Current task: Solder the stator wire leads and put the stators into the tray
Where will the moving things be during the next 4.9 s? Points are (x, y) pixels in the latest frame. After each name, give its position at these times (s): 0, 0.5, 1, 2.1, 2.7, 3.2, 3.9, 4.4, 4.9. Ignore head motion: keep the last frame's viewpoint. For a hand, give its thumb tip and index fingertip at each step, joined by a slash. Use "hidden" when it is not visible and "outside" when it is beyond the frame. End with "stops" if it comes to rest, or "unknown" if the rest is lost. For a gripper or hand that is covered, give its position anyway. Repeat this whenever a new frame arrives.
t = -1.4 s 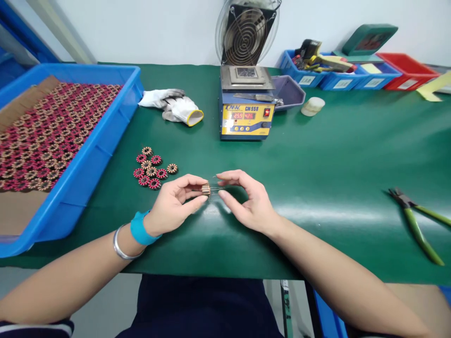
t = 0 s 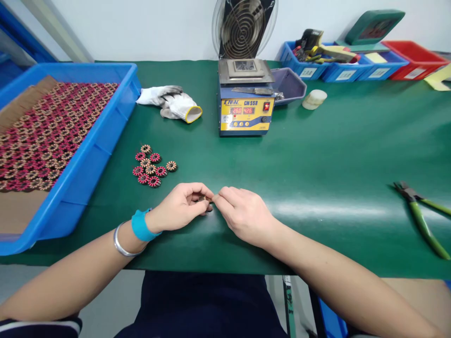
small copper-wound stator with wire leads: (204, 201) (200, 201) (197, 200) (199, 196) (198, 198) (198, 205) (190, 201) (190, 208) (193, 213)
left hand: (211, 207)/(213, 202) (213, 205)/(209, 208) (210, 202)/(206, 207) (209, 188)/(203, 193) (207, 193)/(203, 198) (208, 201)/(204, 205) (203, 202)/(201, 209) (201, 206)/(198, 214) (200, 210)/(198, 218)
right hand: (220, 202)/(216, 205) (216, 203)/(215, 207) (214, 199)/(212, 204) (213, 194)/(201, 189) (211, 196)/(199, 192) (214, 199)/(206, 199) (210, 207)/(208, 201) (206, 201)/(211, 208) (206, 202)/(211, 213)

